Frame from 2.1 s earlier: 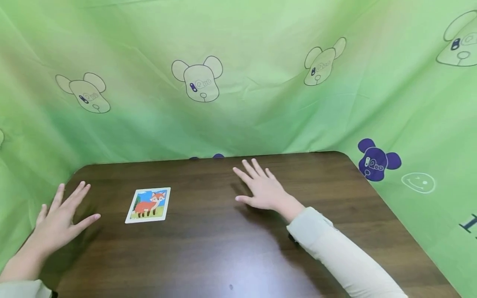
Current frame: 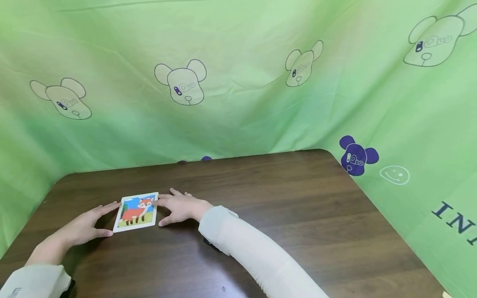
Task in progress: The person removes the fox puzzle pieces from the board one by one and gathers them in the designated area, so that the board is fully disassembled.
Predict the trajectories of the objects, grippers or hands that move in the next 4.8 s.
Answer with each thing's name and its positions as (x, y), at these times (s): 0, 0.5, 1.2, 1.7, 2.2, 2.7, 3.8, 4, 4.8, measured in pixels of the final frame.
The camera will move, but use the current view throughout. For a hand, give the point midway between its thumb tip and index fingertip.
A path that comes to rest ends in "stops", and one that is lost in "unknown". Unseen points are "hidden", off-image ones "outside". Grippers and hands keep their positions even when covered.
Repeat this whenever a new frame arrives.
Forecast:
fox puzzle board: (136, 212) (141, 211) (160, 209) (174, 206) (189, 206) (200, 208) (212, 228) (216, 232) (219, 238)
left hand: (130, 218) (137, 217) (158, 217) (172, 213) (186, 211) (197, 215) (209, 234) (211, 240) (214, 245)
right hand: (167, 213) (172, 214) (192, 211) (205, 208) (219, 209) (231, 212) (245, 232) (248, 237) (250, 239)

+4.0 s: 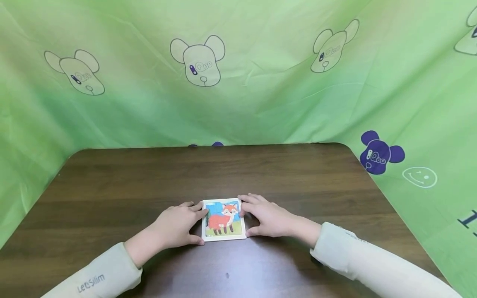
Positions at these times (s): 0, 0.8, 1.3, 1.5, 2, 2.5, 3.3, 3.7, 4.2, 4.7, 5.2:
blue and green puzzle piece: hidden (214, 213) (215, 214) (215, 214) (215, 214) (215, 214) (220, 211) (216, 212) (214, 212) (218, 211) (230, 207)
right hand: (257, 228) (259, 230) (241, 214) (232, 213) (229, 215) (229, 214) (228, 211) (225, 211) (225, 208) (230, 206) (242, 202)

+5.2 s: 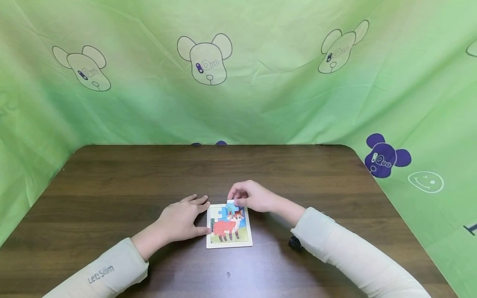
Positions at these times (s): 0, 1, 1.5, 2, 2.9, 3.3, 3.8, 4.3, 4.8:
blue and green puzzle piece: (233, 207) (256, 195) (259, 190) stops
right hand: (245, 202) (269, 191) (272, 186) (271, 185) (263, 187) (250, 197) (239, 208) (237, 213) (236, 216)

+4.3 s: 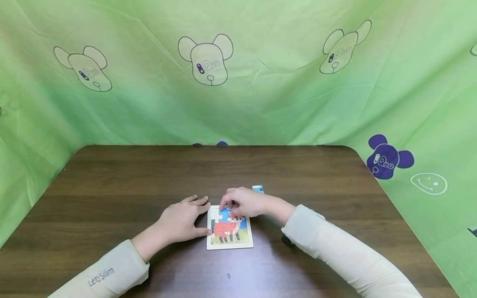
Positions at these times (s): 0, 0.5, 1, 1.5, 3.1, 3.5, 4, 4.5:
light blue puzzle piece with fox ear: (227, 214) (227, 214) (227, 214) (227, 213) (228, 211) (232, 211) (239, 208) (251, 203)
right hand: (238, 214) (237, 217) (238, 218) (238, 217) (240, 212) (245, 210) (251, 207) (262, 202)

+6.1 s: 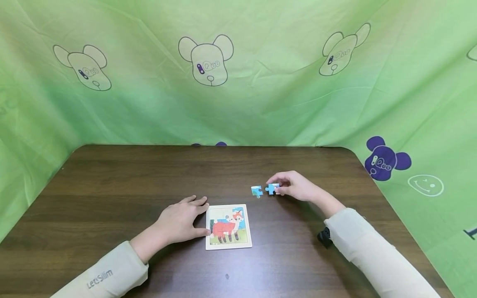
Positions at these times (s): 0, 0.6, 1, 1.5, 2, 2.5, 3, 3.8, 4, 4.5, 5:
right hand: (284, 188) (283, 187) (287, 186) (289, 186) (292, 186) (277, 195) (256, 212) (249, 216) stops

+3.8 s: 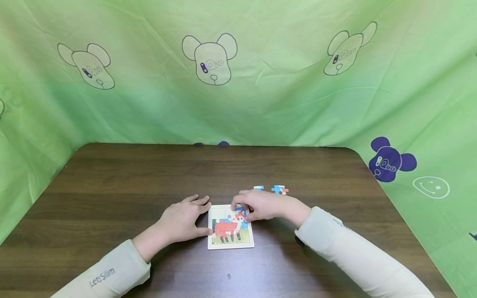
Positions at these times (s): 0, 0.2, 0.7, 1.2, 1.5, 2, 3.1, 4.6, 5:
blue and orange corner puzzle piece: (241, 213) (241, 213) (240, 211) (241, 211) (241, 211) (241, 212) (257, 209) (293, 193) (297, 189)
right hand: (251, 217) (252, 217) (252, 217) (251, 218) (250, 215) (250, 217) (268, 212) (303, 194) (307, 192)

